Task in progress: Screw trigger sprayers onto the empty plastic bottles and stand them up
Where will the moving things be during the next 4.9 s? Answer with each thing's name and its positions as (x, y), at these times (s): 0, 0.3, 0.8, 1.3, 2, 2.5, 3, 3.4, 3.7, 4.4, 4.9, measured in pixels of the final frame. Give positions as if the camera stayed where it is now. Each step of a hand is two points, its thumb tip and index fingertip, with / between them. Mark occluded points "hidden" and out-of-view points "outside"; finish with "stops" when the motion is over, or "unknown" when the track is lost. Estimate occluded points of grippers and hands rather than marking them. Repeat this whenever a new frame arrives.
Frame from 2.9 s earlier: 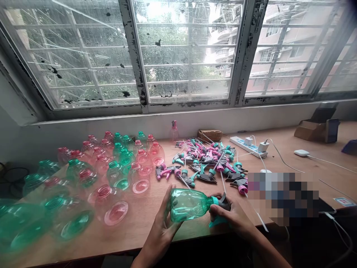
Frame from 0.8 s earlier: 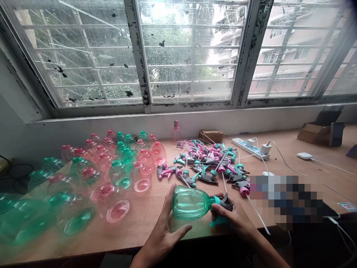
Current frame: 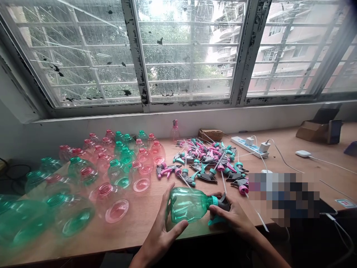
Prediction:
green plastic bottle: (189, 205) (189, 203) (188, 203) (189, 204) (191, 197) (193, 195) (194, 196) (193, 202) (191, 204) (200, 245) (179, 234)
teal and grey trigger sprayer: (220, 207) (221, 208) (220, 208) (221, 208) (222, 206) (223, 206) (224, 207) (224, 210) (222, 211) (230, 236) (215, 232)
left hand: (185, 219)/(170, 185) (186, 221)/(169, 185) (187, 221)/(170, 185) (184, 219)/(171, 186) (180, 210)/(175, 187) (177, 207)/(175, 197) (178, 208)/(177, 197) (180, 212)/(172, 190) (183, 220)/(173, 187) outside/(188, 236) (172, 232)/(171, 217)
right hand: (210, 205)/(209, 200) (211, 206)/(209, 201) (210, 208)/(209, 202) (211, 207)/(210, 204) (212, 204)/(211, 201) (215, 200)/(214, 202) (216, 200)/(215, 204) (216, 198)/(215, 213) (216, 202)/(213, 215) (221, 207)/(216, 230) (209, 222)/(210, 232)

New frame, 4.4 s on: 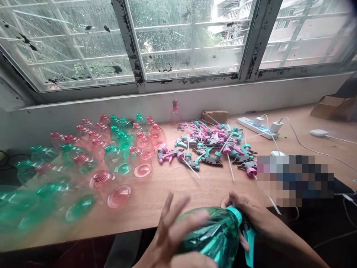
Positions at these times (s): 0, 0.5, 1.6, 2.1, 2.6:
green plastic bottle: (209, 237) (186, 225) hidden (161, 119) (157, 116)
teal and grey trigger sprayer: (244, 227) (228, 224) hidden (160, 107) (156, 103)
left hand: outside/(194, 227) (175, 223)/(174, 208) (182, 203)/(173, 178) (181, 205)/(174, 180) (114, 189)/(81, 176)
right hand: (230, 192)/(223, 216) (217, 210)/(217, 218) unknown

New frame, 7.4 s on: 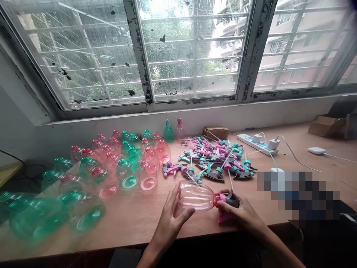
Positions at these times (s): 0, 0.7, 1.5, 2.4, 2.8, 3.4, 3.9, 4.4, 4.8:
left hand: (192, 206)/(181, 181) (195, 213)/(181, 182) stops
right hand: (218, 201)/(218, 197) (221, 197)/(220, 198) (221, 199)/(220, 196) (220, 200)/(220, 198) (219, 201)/(218, 197) (221, 198)/(220, 194) stops

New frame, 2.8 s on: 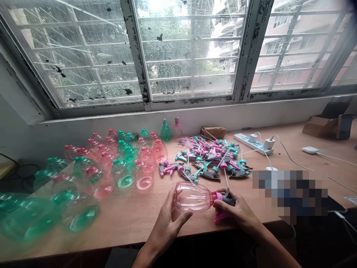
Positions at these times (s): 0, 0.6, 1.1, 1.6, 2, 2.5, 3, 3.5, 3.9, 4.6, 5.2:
right hand: (214, 200)/(214, 196) (216, 197)/(215, 194) (217, 196)/(215, 194) (219, 194)/(216, 193) (217, 196)/(216, 197) (216, 198)/(216, 196) (216, 199)/(215, 196) (216, 198)/(215, 195) (216, 199)/(216, 196) (216, 201)/(215, 197) (218, 197)/(216, 195)

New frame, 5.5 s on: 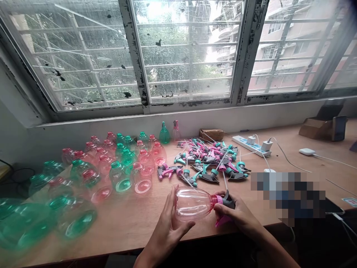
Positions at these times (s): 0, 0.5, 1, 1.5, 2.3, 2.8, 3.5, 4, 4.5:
left hand: (191, 220)/(176, 186) (191, 219)/(178, 186) (187, 215)/(176, 186) (187, 215)/(177, 186) (188, 215)/(177, 186) (186, 212)/(177, 185) (188, 215)/(175, 185) (190, 217)/(175, 185) (192, 221)/(177, 186)

